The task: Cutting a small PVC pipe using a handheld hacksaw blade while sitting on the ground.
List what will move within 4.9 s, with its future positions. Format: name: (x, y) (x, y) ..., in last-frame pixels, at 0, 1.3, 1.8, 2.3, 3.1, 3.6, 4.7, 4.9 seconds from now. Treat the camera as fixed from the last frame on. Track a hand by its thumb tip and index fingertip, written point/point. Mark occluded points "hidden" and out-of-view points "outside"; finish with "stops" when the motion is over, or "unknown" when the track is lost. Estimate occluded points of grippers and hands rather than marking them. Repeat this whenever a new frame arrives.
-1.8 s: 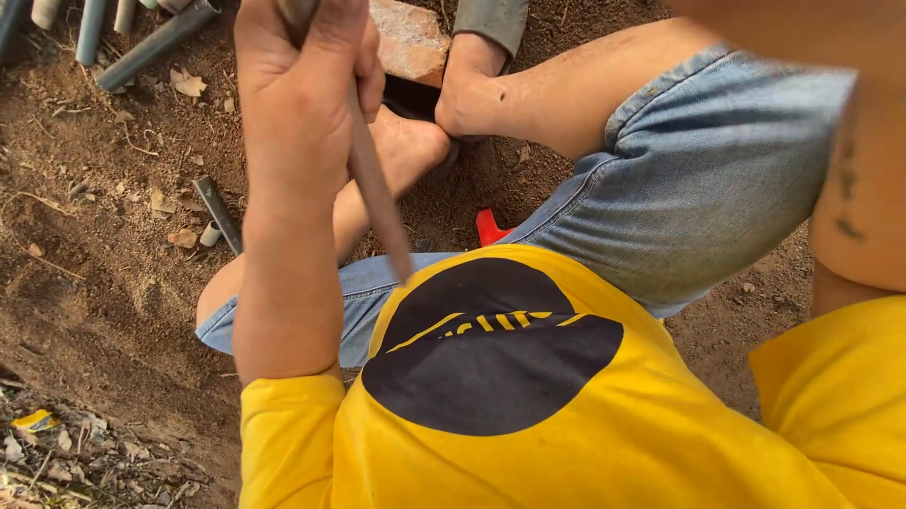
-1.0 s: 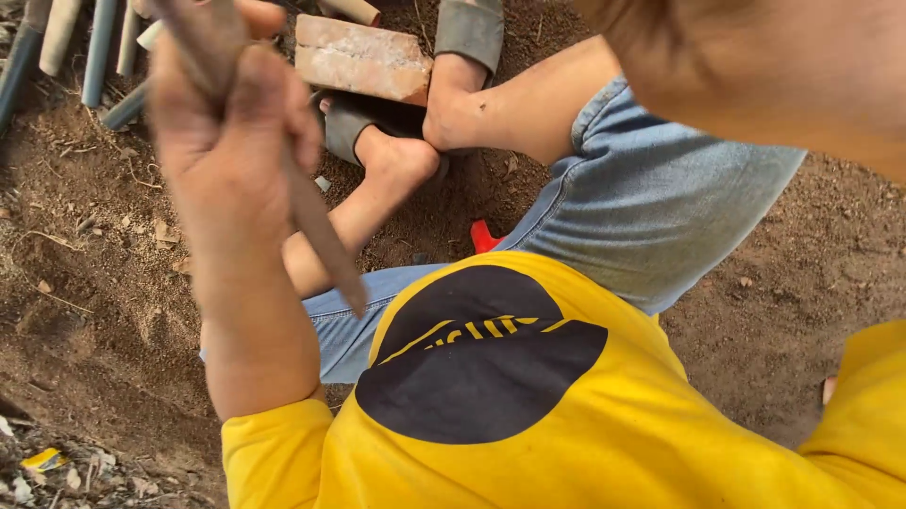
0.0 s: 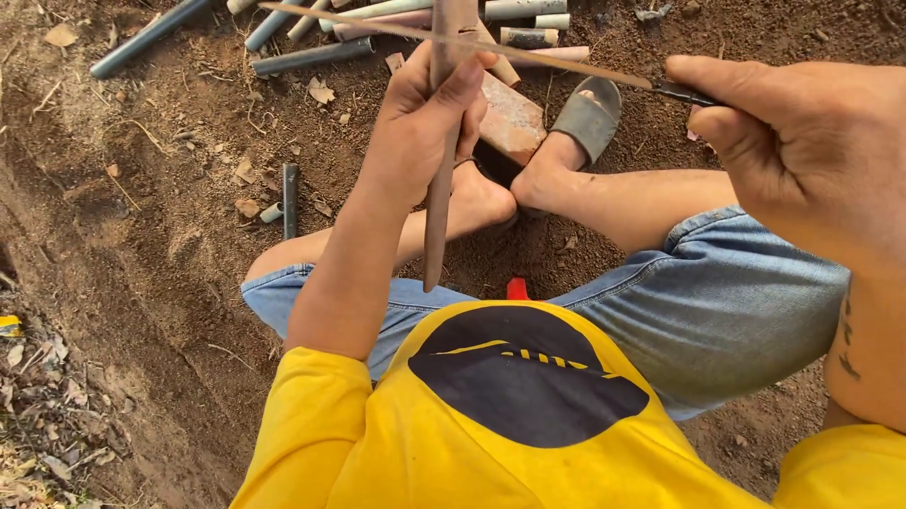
short brownish PVC pipe: (447, 113) (469, 144) (481, 155) (471, 147) (467, 152) (473, 159) (461, 153) (477, 158)
saw blade with black handle: (545, 61) (547, 71) (528, 73) (533, 65) (542, 9) (523, 78) (543, 98) (519, 104)
left hand: (473, 69)/(494, 62) (469, 64)/(511, 61) (492, 85)/(527, 72) (471, 65)/(512, 66) (459, 64)/(513, 80) (467, 85)/(507, 94) (469, 111)/(494, 71) (487, 115)/(513, 67)
right hand: (701, 102)/(690, 58) (696, 117)/(672, 67) (688, 120)/(662, 74) (695, 121)/(670, 71) (704, 88)/(697, 33) (684, 125)/(668, 78) (705, 151)/(693, 80) (682, 153)/(668, 87)

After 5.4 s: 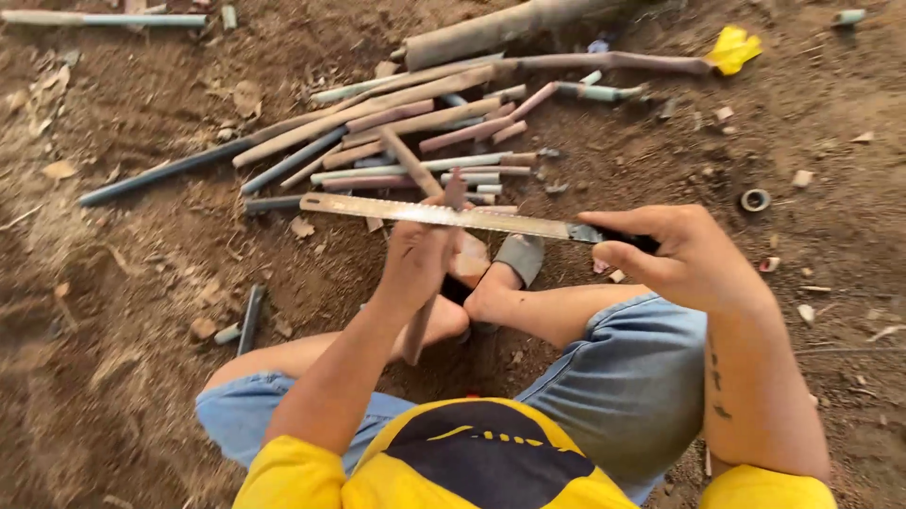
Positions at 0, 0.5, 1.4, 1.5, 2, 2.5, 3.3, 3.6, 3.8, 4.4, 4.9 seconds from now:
short brownish PVC pipe: (435, 269) (438, 270) (456, 283) (454, 279) (449, 277) (456, 273) (461, 275) (451, 274) (464, 276) (448, 265) (460, 268)
saw blade with black handle: (478, 221) (464, 213) (462, 225) (460, 218) (476, 219) (495, 218) (506, 222) (507, 219) (496, 223) (520, 209) (512, 209)
left hand: (453, 219)/(472, 205) (444, 222)/(466, 227) (473, 231)/(499, 244) (484, 237)/(510, 223) (464, 225)/(487, 244) (476, 225)/(485, 257) (481, 227)/(502, 192) (476, 223)/(496, 196) (492, 233)/(509, 192) (478, 208)/(493, 220) (498, 212)/(513, 182)
right hand: (601, 257)/(585, 217) (589, 247)/(580, 217) (585, 254)/(577, 226) (584, 253)/(579, 225) (595, 254)/(593, 226) (616, 262)/(612, 235) (628, 268)/(618, 240) (632, 264)/(622, 235) (616, 270)/(610, 245) (641, 253)/(631, 225) (628, 256)/(616, 229)

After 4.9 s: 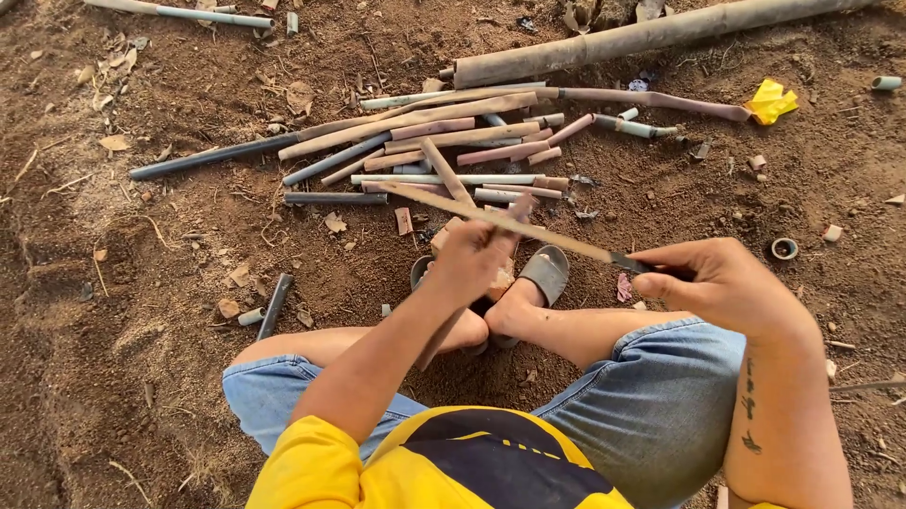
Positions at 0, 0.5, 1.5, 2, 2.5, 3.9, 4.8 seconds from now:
short brownish PVC pipe: (474, 283) (477, 283) (478, 283) (486, 285) (478, 286) (459, 270) (442, 251)
saw blade with black handle: (531, 232) (528, 231) (524, 229) (506, 228) (506, 231) (576, 178) (524, 210)
left hand: (517, 233)/(534, 207) (513, 236)/(521, 241) (513, 231)/(526, 234) (520, 235)/(517, 268) (507, 237)/(510, 263) (475, 218)/(500, 221) (445, 192)/(477, 209)
right hand: (638, 289)/(628, 262) (625, 278)/(614, 264) (629, 272)/(612, 246) (615, 272)/(597, 244) (612, 274)/(596, 246) (634, 246)/(628, 220) (600, 256)/(583, 221)

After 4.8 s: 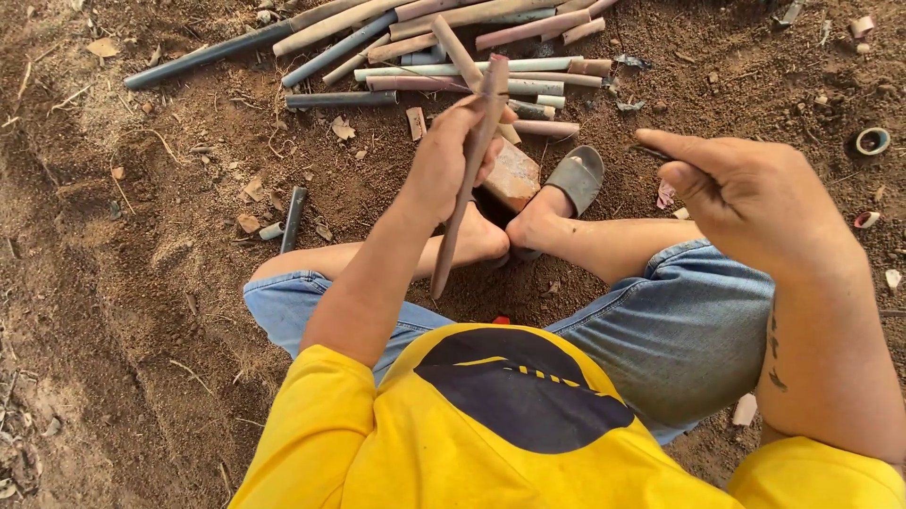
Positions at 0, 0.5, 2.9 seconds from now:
right hand: (669, 179)/(650, 132) (663, 181)/(649, 138) (582, 143)/(588, 146)

